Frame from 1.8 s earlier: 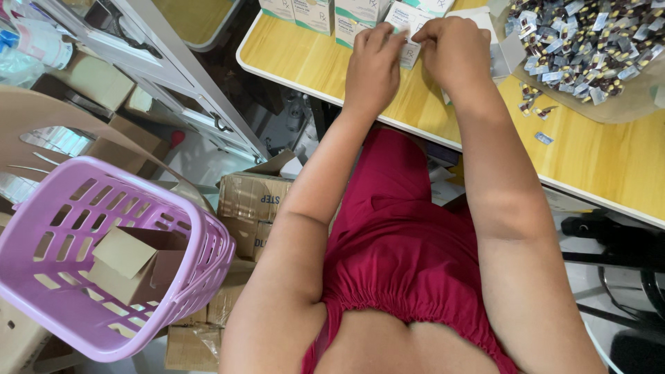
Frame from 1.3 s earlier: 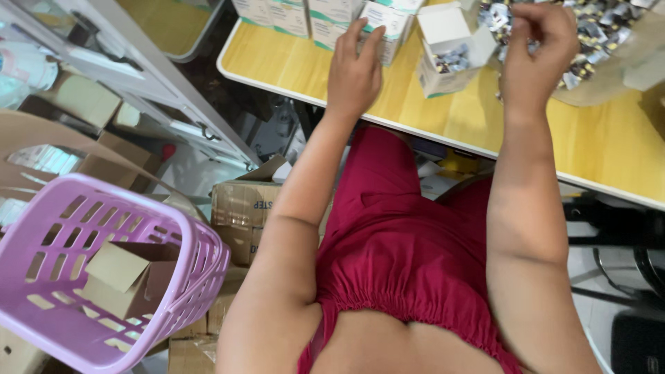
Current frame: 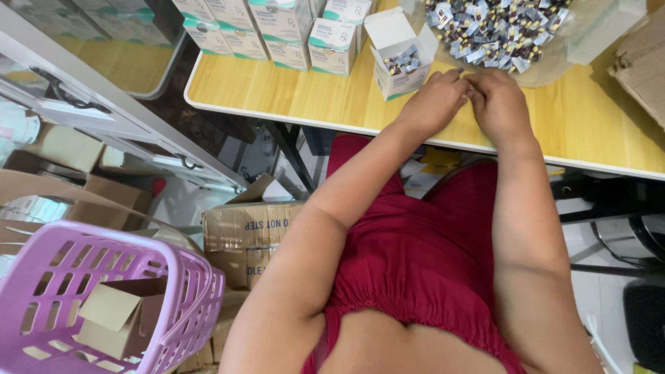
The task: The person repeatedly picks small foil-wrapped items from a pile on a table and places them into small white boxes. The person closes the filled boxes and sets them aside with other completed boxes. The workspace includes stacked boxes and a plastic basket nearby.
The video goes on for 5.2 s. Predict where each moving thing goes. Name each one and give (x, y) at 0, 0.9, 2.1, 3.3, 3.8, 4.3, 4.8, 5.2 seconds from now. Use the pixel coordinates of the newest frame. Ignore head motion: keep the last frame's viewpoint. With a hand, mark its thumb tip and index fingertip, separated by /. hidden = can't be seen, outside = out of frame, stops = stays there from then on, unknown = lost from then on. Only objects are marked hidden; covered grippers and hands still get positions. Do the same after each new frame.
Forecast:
left hand: (462, 101)/(471, 82) (459, 98)/(470, 90) (444, 99)/(459, 85) (460, 67)/(476, 53) (474, 67)/(483, 65) (479, 73)/(487, 60) (441, 49)/(448, 34) (396, 26)/(412, 11)
right hand: (472, 92)/(469, 83) (454, 25)/(455, 19) (471, 80)/(468, 80) (498, 56)/(499, 39) (499, 56)/(493, 49) (499, 54)/(496, 46) (493, 56)/(490, 51) (491, 54)/(489, 49)

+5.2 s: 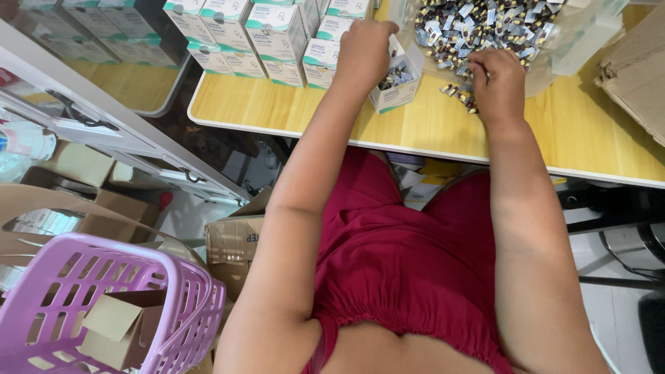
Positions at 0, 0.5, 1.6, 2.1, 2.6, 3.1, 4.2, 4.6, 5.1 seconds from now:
open white and teal box: (396, 81) (400, 78) (385, 81) (385, 81) (385, 81) (403, 78) (382, 76) stops
bunch of foil-wrapped capsules: (475, 69) (414, 48) hidden hidden hidden hidden hidden hidden hidden
bunch of foil-wrapped capsules: hidden hidden (480, 78) (418, 56) hidden hidden hidden hidden hidden
left hand: (382, 43)/(396, 28) (395, 62)/(398, 46) (447, 107)/(457, 103) (448, 106)/(454, 98) (444, 89)/(453, 81) (403, 64)/(400, 55) (441, 100)/(452, 88) (446, 97)/(455, 92) (406, 57)/(422, 42)
right hand: (476, 67)/(473, 62) (419, 53)/(414, 36) (478, 79)/(475, 65) (415, 64)/(410, 44) (493, 77)/(485, 65) (454, 115)/(462, 92) (464, 64)/(461, 57) (462, 54)/(461, 44) (436, 106)/(454, 84)

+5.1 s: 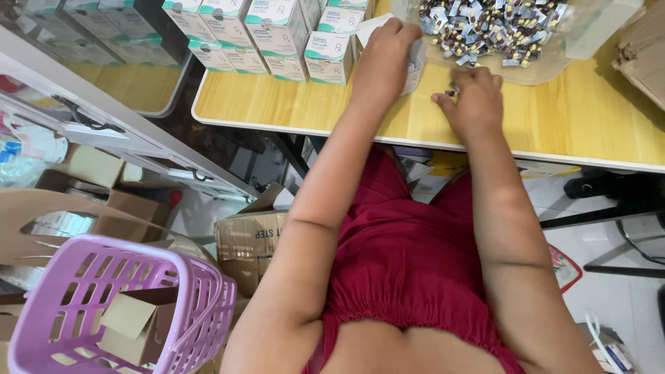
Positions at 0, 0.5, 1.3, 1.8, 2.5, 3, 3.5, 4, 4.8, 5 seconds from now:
open white and teal box: (409, 69) (409, 69) (409, 69) (409, 69) (409, 69) (409, 69) (409, 69) (363, 78) (359, 70) (359, 70)
bunch of foil-wrapped capsules: (453, 92) (448, 85) (383, 51) hidden hidden hidden hidden hidden hidden hidden
bunch of foil-wrapped capsules: hidden hidden hidden (448, 13) (449, 81) (444, 79) (456, 81) (448, 54) hidden hidden
left hand: (401, 50)/(417, 34) (399, 56)/(416, 41) (438, 126)/(439, 118) (437, 115)/(434, 114) (435, 110)/(437, 94) (433, 99)/(438, 95) (416, 67)/(430, 54) (385, 71)/(368, 48) (413, 107)/(414, 93) (439, 116)/(448, 88)
right hand: (435, 98)/(453, 75) (446, 86)/(447, 81) (384, 48)/(381, 41) (439, 21)/(445, 5) (452, 77)/(449, 69) (445, 78)/(443, 68) (445, 82)/(445, 72) (437, 62)/(436, 47) (484, 86)/(487, 64) (454, 115)/(464, 74)

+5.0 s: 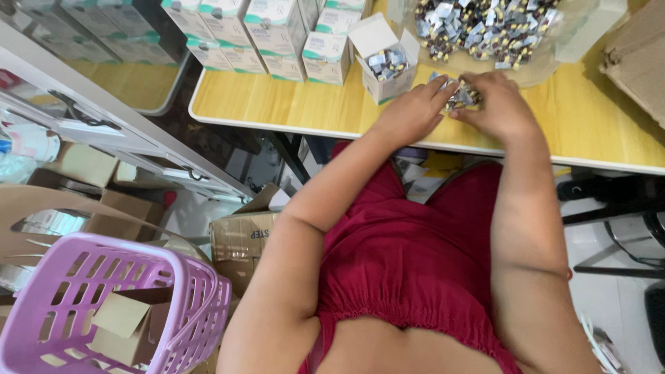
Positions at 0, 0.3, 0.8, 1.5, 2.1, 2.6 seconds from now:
bunch of foil-wrapped capsules: (462, 96) (468, 87) (474, 91) (391, 60) hidden hidden
bunch of foil-wrapped capsules: hidden hidden hidden hidden (473, 39) (456, 83)
left hand: (442, 116)/(452, 88) (450, 95)/(461, 79) (429, 38)/(433, 20) (371, 59)/(370, 50) (383, 74)/(383, 67) (434, 114)/(450, 96)
right hand: (457, 116)/(468, 75) (469, 89)/(468, 81) (465, 92)/(468, 86) (400, 64)/(401, 55) (451, 34)/(449, 27) (453, 95)/(450, 74)

